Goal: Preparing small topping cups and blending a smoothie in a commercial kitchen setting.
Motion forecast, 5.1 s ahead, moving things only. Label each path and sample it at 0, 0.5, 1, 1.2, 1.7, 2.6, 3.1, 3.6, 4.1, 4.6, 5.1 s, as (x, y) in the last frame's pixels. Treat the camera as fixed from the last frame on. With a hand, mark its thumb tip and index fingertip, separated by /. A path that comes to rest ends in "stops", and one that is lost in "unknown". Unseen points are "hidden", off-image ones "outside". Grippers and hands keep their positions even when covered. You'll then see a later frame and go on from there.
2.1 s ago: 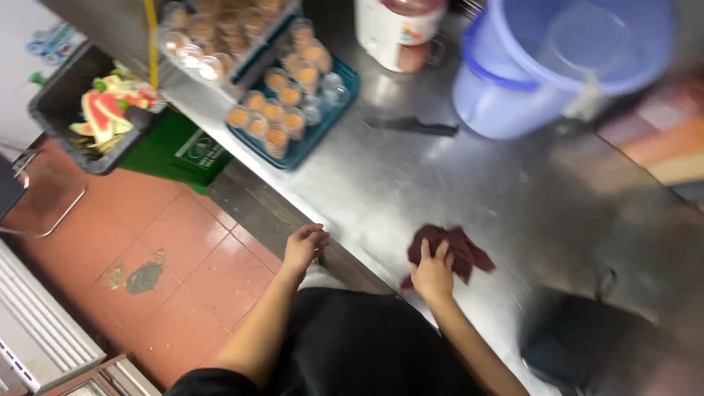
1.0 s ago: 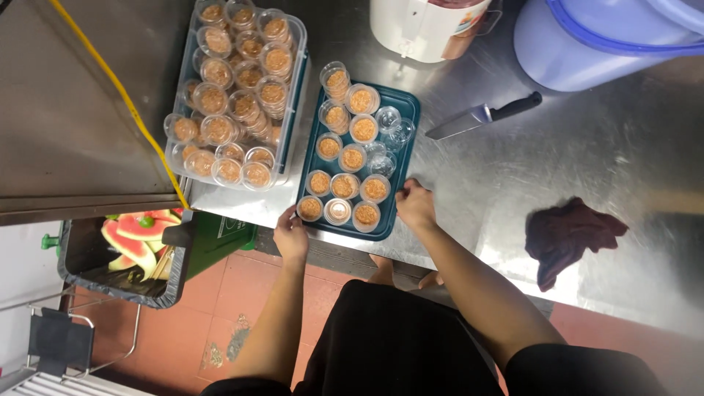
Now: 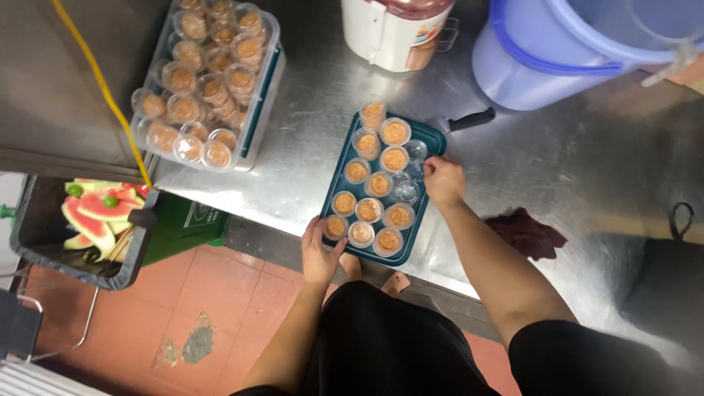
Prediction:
small clear topping cup: (336, 227) (337, 226) (379, 203) (411, 198) (445, 203) (459, 216) (447, 225) (389, 218) (360, 230) (359, 237) (334, 171)
small clear plastic lid: (417, 168) (432, 167) (423, 184) (417, 189) (445, 199) (456, 213) (447, 222) (393, 214) (367, 227) (371, 234) (337, 169)
left hand: (344, 242)/(324, 222) (346, 240)/(326, 218) (387, 219)/(367, 189) (419, 218)/(402, 181) (443, 216)/(436, 187) (442, 211)/(451, 186) (434, 211)/(444, 194) (393, 219)/(397, 190) (357, 225)/(366, 206) (373, 246)/(372, 215) (321, 174)/(323, 160)
right hand: (425, 166)/(426, 163) (428, 172)/(434, 161) (437, 184)/(436, 174) (426, 192)/(426, 179) (451, 219)/(455, 194) (456, 220)/(462, 203) (446, 223)/(455, 212) (397, 220)/(395, 204) (368, 235)/(364, 225) (372, 251)/(371, 237) (360, 222)/(358, 189)

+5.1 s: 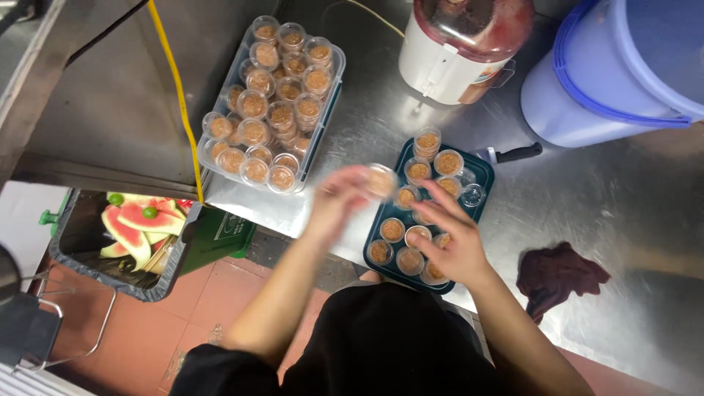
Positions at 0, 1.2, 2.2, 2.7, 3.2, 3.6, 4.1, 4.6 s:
small clear topping cup: (406, 197) (404, 191) (475, 184) (486, 198) (541, 224) (621, 266) (631, 301) (466, 286)
small clear plastic lid: hidden (486, 207) (502, 183) (514, 198) (575, 228) (671, 274) (682, 313) (484, 292)
left hand: (364, 184)/(366, 172) (402, 205)/(399, 179) (469, 203)/(462, 165) (464, 210)/(469, 181) (507, 232)/(518, 204) (569, 268)/(580, 238) (558, 293)/(562, 270) (447, 283)/(447, 255)
right hand: (408, 235)/(410, 203) (486, 215)/(490, 212) (484, 198)/(492, 192) (467, 224)/(488, 194) (518, 239)/(538, 223) (566, 267)/(599, 258) (544, 286)/(570, 274) (431, 278)/(457, 264)

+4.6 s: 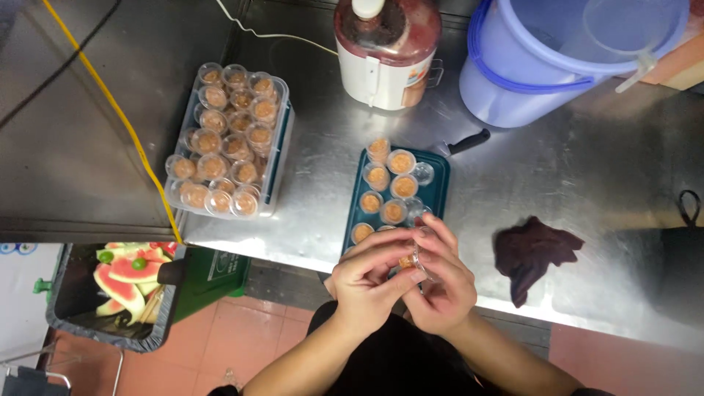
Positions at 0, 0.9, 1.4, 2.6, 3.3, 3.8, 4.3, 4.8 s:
small clear topping cup: (408, 261) (243, 187) (260, 178) stops
small clear topping cup: (371, 202) (371, 202) (371, 202) (377, 221) (416, 229) (444, 250) (443, 249) (405, 240)
small clear plastic lid: (415, 259) (244, 185) (260, 176) stops
small clear plastic lid: hidden (421, 196) (426, 197) (413, 215) (421, 228) (449, 248) (451, 246) (408, 238)
left hand: (418, 276)/(412, 250) (242, 187)/(238, 184) (300, 208)/(300, 200) (379, 235)/(366, 208) (414, 239)/(415, 212) (435, 251)/(442, 229) (440, 263)/(444, 225) (403, 249)/(404, 214)
right hand: (404, 274)/(420, 255) (456, 225)/(456, 220) (431, 196)/(434, 192) (411, 217)/(411, 208) (412, 244)/(422, 223) (437, 256)/(451, 245) (437, 255)/(450, 237) (410, 248)/(407, 233)

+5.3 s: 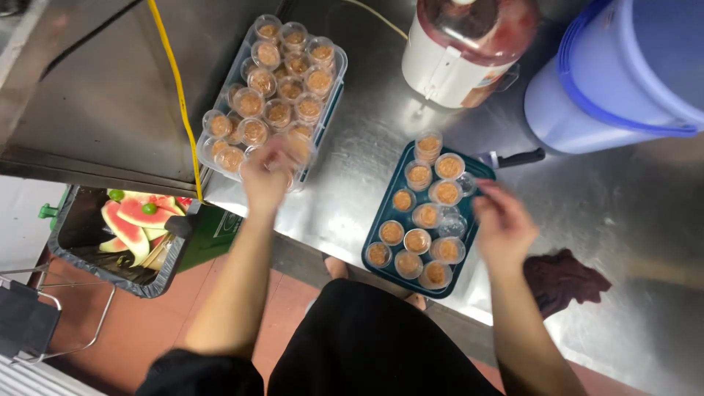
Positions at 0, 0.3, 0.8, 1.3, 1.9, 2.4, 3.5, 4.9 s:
small clear topping cup: (288, 151) (255, 138) (282, 134) stops
small clear topping cup: (404, 200) (404, 200) (404, 200) (405, 193) (494, 200) (518, 224) (546, 243) (416, 237)
small clear plastic lid: (288, 148) (256, 136) (283, 132) stops
small clear plastic lid: (465, 184) (465, 184) (464, 187) (488, 198) (473, 196) (494, 218) (532, 238) (417, 233)
left hand: (287, 158)/(286, 143) (261, 143)/(255, 136) (384, 213)/(384, 190) (395, 214)/(392, 183) (443, 222)/(442, 180) (461, 221)/(469, 196) (485, 229)/(497, 209) (399, 225)/(413, 207)
right hand: (478, 203)/(483, 188) (496, 199)/(496, 193) (474, 187)/(474, 183) (490, 200)/(496, 196) (460, 224)/(475, 211) (472, 236)/(486, 219) (486, 246)/(518, 224) (417, 239)/(414, 204)

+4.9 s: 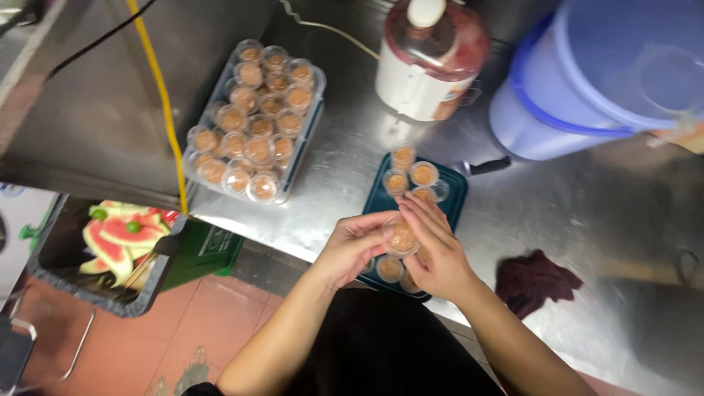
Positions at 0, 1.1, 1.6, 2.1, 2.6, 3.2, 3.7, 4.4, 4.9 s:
small clear topping cup: (401, 236) (250, 102) stops
small clear topping cup: (396, 181) (396, 181) (407, 182) (408, 184) (444, 199) (480, 234) (496, 256) (521, 290) (514, 293)
small clear plastic lid: (403, 234) (250, 100) stops
small clear plastic lid: hidden (433, 237) (437, 228) (440, 222) (461, 205) (473, 231) (489, 250) (513, 281) (512, 290)
left hand: (387, 230)/(400, 213) (281, 120)/(283, 108) (404, 199)/(395, 168) (406, 199)/(395, 173) (435, 216)/(423, 177) (456, 241)/(459, 209) (464, 254)/(470, 228) (466, 262)/(474, 247) (478, 289)/(484, 257)
right hand: (405, 243)/(400, 209) (436, 220)/(440, 215) (438, 223)/(441, 218) (452, 223)/(452, 219) (470, 204)/(474, 197) (460, 247)/(469, 227) (469, 262)/(490, 247) (472, 272)/(491, 260) (470, 284)/(489, 267)

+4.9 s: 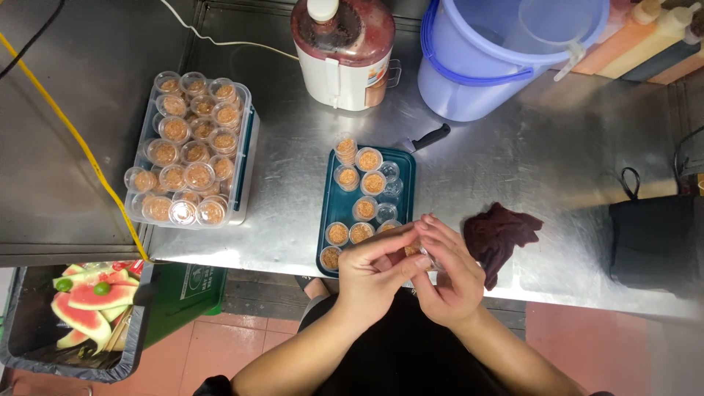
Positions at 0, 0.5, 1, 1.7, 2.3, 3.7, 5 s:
small clear topping cup: (416, 252) (366, 249) (139, 227) (152, 204) (187, 198) stops
small clear topping cup: (348, 177) (348, 177) (348, 177) (348, 177) (355, 194) (412, 218) (428, 233)
small clear plastic lid: (422, 251) (364, 248) (136, 225) (152, 202) (187, 196) stops
small clear plastic lid: hidden hidden (395, 207) (396, 207) (431, 213) (417, 218) (433, 233)
left hand: (422, 262)/(419, 231) (366, 244)/(370, 229) (165, 224)/(152, 218) (149, 204)/(134, 207) (365, 204)/(348, 180) (398, 226)/(403, 200) (423, 242)/(425, 212)
right hand: (414, 260)/(422, 239) (378, 275)/(378, 227) (435, 219)/(433, 212) (405, 195)/(406, 191) (447, 218)/(447, 212) (403, 237)/(415, 206) (419, 237)/(430, 221)

